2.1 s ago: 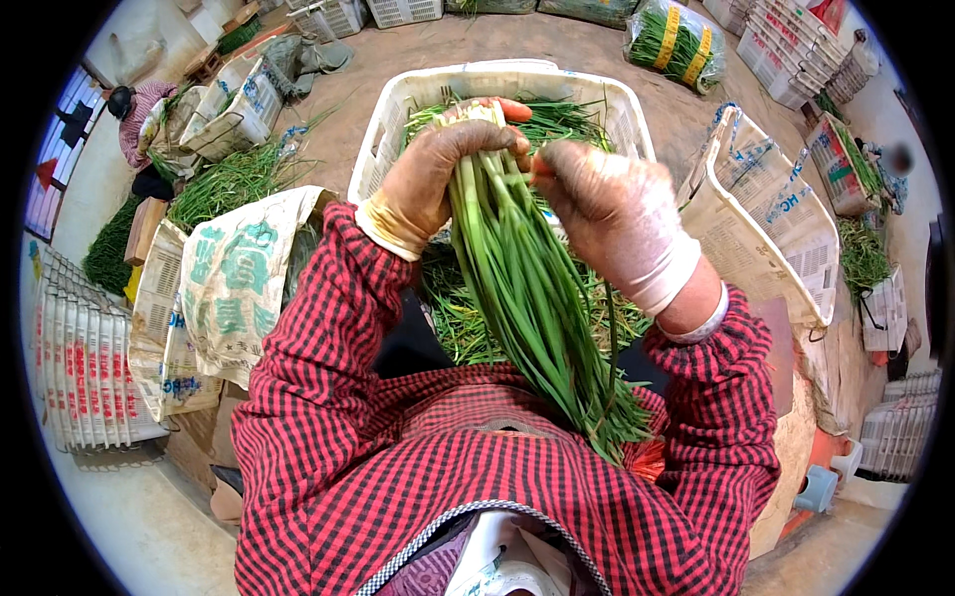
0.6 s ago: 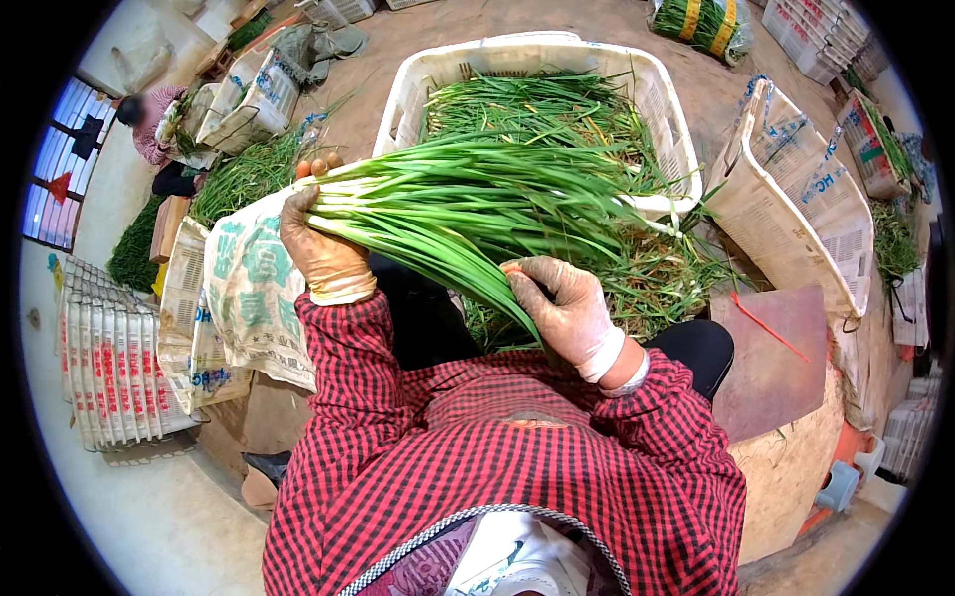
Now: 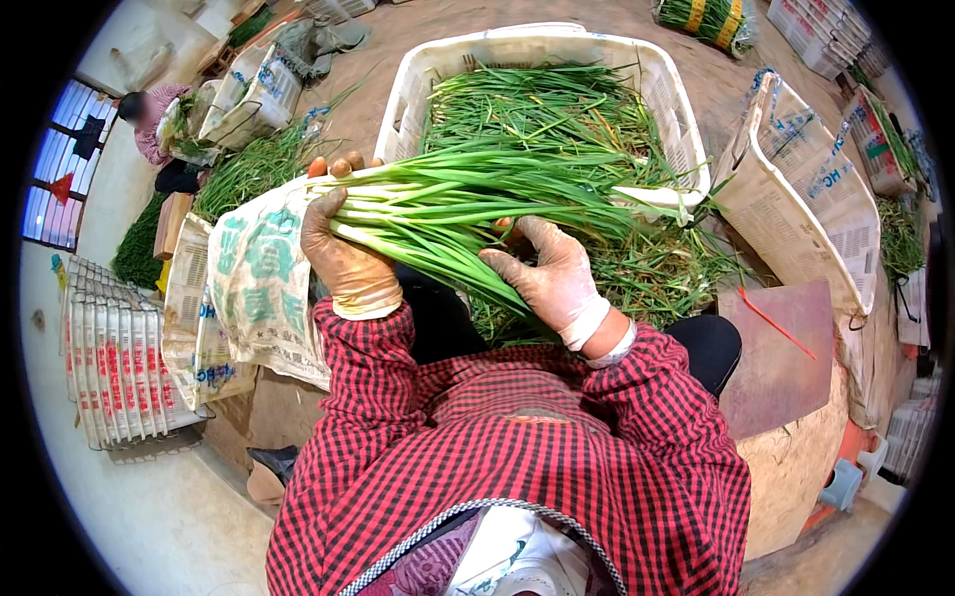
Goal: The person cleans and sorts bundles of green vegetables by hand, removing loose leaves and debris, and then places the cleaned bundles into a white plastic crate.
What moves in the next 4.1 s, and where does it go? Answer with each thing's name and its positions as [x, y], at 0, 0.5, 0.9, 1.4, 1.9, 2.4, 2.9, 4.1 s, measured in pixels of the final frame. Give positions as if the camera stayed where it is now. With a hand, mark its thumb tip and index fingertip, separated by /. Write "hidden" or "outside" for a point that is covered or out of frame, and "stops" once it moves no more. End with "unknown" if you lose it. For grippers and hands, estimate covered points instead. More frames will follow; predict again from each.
bunch of long green vegetables: [463, 209] [471, 230] [461, 235] [451, 229] [438, 230] [437, 241] [452, 258] [476, 277]
left hand: [337, 193]/[323, 160] [366, 198]/[353, 155] [360, 199]/[346, 152] [286, 209]/[280, 181] [305, 221]/[291, 177] [345, 227]/[327, 166] [388, 223]/[370, 165] [463, 232]/[456, 185]
right hand: [489, 256]/[500, 234] [504, 258]/[513, 244] [545, 263]/[539, 261] [696, 287]/[702, 284] [521, 244]/[516, 230] [494, 252]/[490, 247] [502, 274]/[506, 267] [549, 296]/[550, 279]

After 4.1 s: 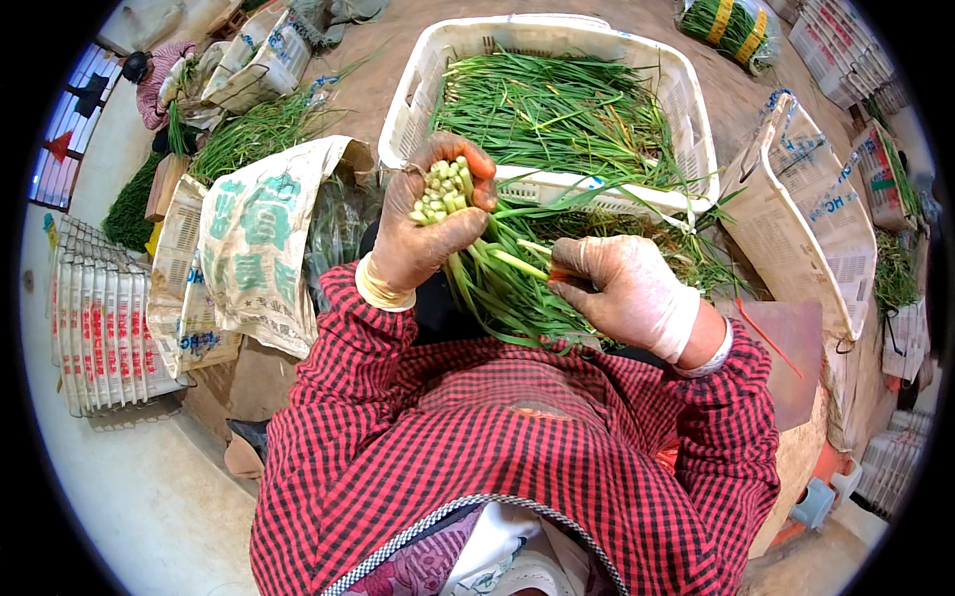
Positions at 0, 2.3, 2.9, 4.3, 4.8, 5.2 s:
bunch of long green vegetables: [492, 261] [479, 283] [466, 237] [309, 69] [547, 226] [553, 223]
left hand: [483, 212]/[481, 162] [335, 175]/[342, 161] [305, 175]/[313, 168] [101, 107]/[121, 67] [574, 370]/[595, 359] [579, 379]/[586, 376]
right hand: [561, 287]/[563, 270] [587, 262]/[580, 238] [559, 283]/[558, 286] [667, 297]/[684, 270] [614, 250]/[591, 249] [604, 237]/[614, 213]

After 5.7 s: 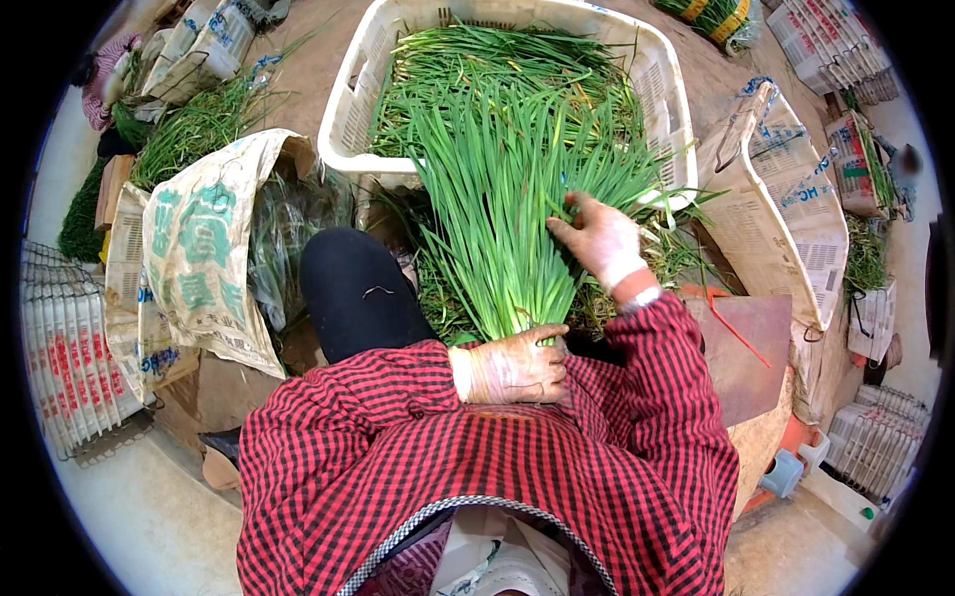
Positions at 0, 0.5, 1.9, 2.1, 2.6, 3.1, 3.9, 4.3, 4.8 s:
left hand: [543, 386]/[541, 386] [535, 387]/[533, 387] [537, 386]/[547, 379] [532, 386]/[535, 381] [532, 388]/[534, 387] [533, 383]/[533, 384] [545, 375]/[551, 369] [537, 385]/[534, 380] [536, 392]/[537, 391]
right hand: [561, 216]/[575, 198] [681, 285]/[688, 283] [651, 281]/[659, 271] [584, 269]/[587, 241] [556, 260]/[562, 255] [565, 213]/[563, 219] [722, 285]/[722, 270] [605, 273]/[610, 245] [555, 271]/[557, 240]

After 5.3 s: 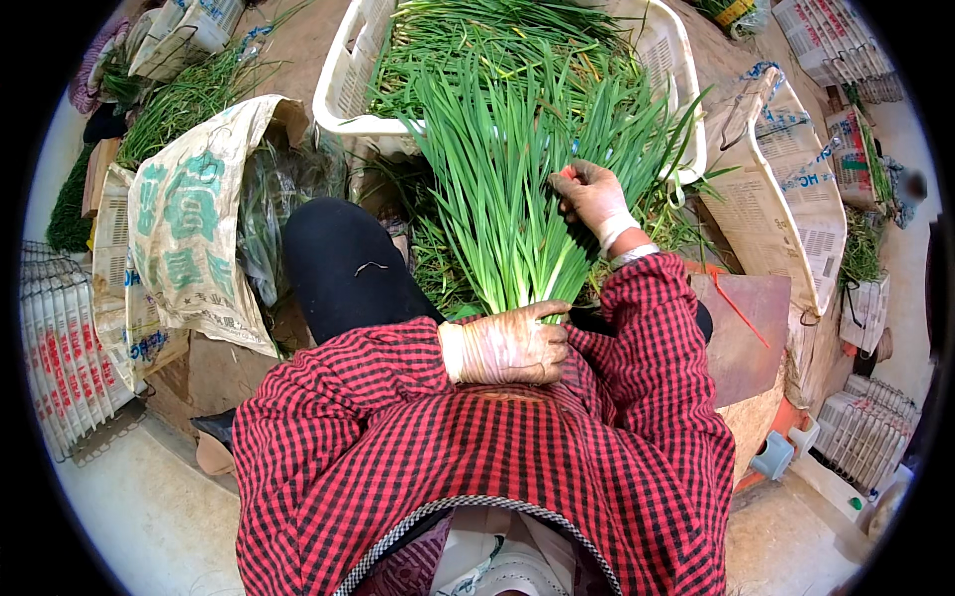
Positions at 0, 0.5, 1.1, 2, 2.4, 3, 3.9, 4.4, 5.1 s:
bunch of long green vegetables: [522, 197] [521, 199] [535, 204] [527, 205] [531, 208] [528, 206] [537, 209] [547, 214] [548, 214]
right hand: [550, 183]/[558, 186] [543, 169]/[560, 173] [686, 150]/[682, 154] [529, 238]/[545, 226] [608, 143]/[616, 137] [634, 257]/[645, 215] [589, 234]/[596, 225] [596, 205]/[602, 177] [618, 227]/[619, 217]

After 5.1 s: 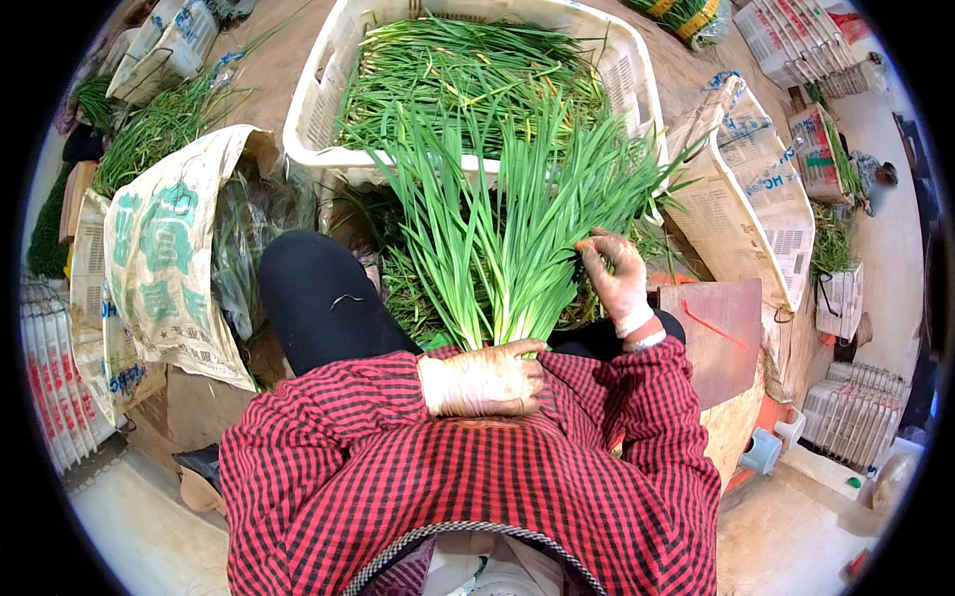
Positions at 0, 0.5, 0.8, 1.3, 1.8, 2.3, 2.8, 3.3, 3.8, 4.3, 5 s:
bunch of long green vegetables: [515, 238] [514, 233] [511, 232] [511, 235] [507, 227] [508, 239] [502, 232] [501, 218] [527, 245] [338, 182] [398, 364]
left hand: [519, 399]/[516, 396] [521, 400]/[519, 395] [521, 400]/[519, 395] [529, 397]/[532, 393] [530, 401]/[532, 395] [526, 406]/[525, 397] [525, 407]/[524, 398] [533, 407]/[538, 397] [530, 371]/[549, 368] [159, 207]/[141, 205] [307, 198]/[305, 158]
right hand: [585, 247]/[585, 237] [586, 188]/[586, 200] [606, 185]/[605, 191] [600, 263]/[605, 255] [607, 271]/[606, 259] [633, 242]/[629, 237] [495, 277]/[501, 259] [453, 268]/[465, 267] [687, 215]/[681, 203] [709, 209]/[721, 176] [419, 289]/[407, 253]

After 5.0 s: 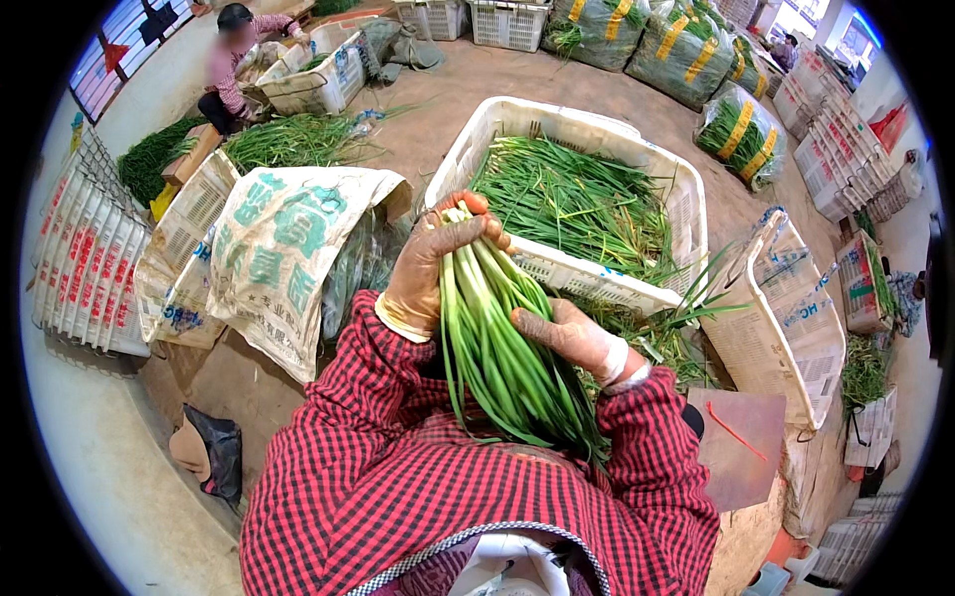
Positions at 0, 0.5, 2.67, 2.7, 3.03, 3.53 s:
bunch of long green vegetables: [504, 335] [613, 306] [787, 424] [777, 430] [738, 433] [756, 422]
left hand: [482, 220]/[481, 200] [635, 268]/[631, 166] [810, 391]/[805, 384] [802, 400]/[797, 391] [636, 392]/[646, 366] [577, 363]/[575, 336]
right hand: [519, 312]/[507, 298] [571, 318]/[590, 246] [751, 449]/[802, 420] [748, 448]/[792, 428] [721, 432]/[751, 438] [702, 398]/[733, 378]

